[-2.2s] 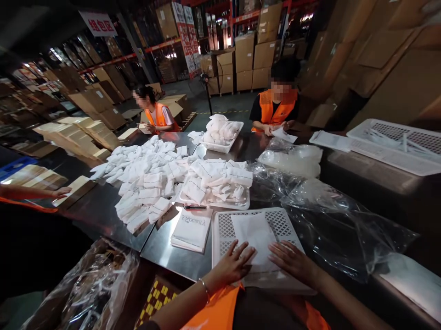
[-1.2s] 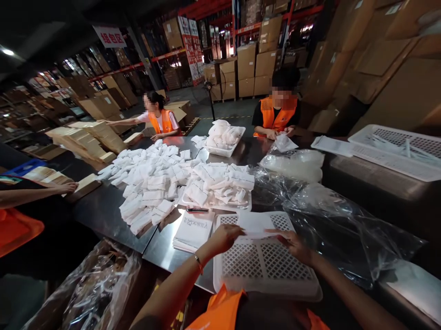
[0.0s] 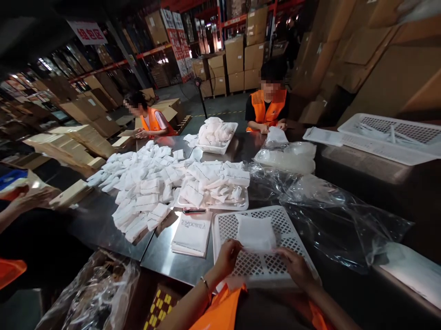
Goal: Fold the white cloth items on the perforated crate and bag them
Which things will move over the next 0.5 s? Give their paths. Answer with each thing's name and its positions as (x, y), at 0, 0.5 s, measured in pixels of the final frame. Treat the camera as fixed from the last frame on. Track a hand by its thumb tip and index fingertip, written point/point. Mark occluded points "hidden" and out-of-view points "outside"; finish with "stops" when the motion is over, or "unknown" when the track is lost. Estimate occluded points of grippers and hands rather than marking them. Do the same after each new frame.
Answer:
left hand: (239, 245)/(242, 249) (235, 229)/(239, 234)
right hand: (279, 252)/(272, 251) (275, 234)/(273, 240)

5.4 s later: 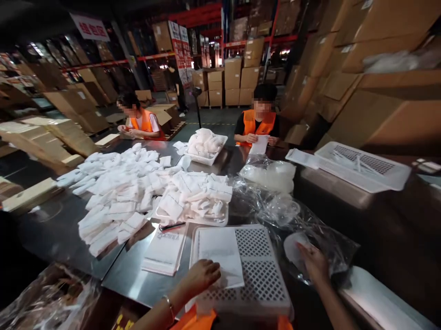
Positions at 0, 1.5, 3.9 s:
white cloth pouch: (220, 257) (217, 253) (233, 251)
round translucent pad: (297, 247) (245, 253) hidden
left hand: (218, 279)/(214, 277) (215, 275)/(212, 275) (223, 267)/(214, 271)
right hand: (295, 244)/(295, 251) (262, 270)/(250, 266) (221, 277)/(215, 281)

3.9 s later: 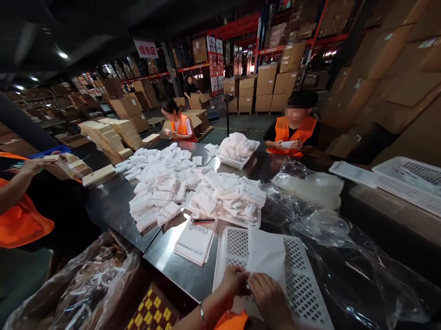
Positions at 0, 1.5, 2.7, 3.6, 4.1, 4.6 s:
white cloth pouch: (267, 258) (266, 266) (264, 270) (262, 253) stops
left hand: (254, 272)/(245, 274) (252, 268)/(262, 267) (247, 281)/(251, 278) (242, 246)/(246, 259) (242, 246)/(243, 259) (248, 248)/(253, 239)
right hand: (255, 281)/(248, 283) (327, 325)/(323, 302) (286, 293)/(273, 290) (282, 259)/(285, 276) (280, 263)/(285, 280) (273, 255)/(270, 244)

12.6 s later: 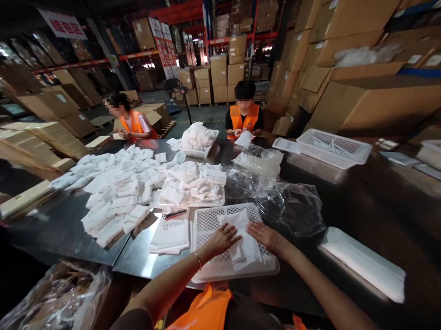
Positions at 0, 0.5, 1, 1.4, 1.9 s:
white cloth pouch: (241, 237) (242, 238) (241, 236) (238, 225) (238, 227)
left hand: (234, 241)/(242, 236) (232, 250)/(240, 247) (231, 248)/(237, 245) (222, 226)/(227, 238) (221, 223)/(223, 232)
right hand: (263, 240)/(249, 235) (255, 247)/(245, 250) (258, 250)/(247, 244) (256, 226)/(253, 234) (252, 225)/(253, 232)

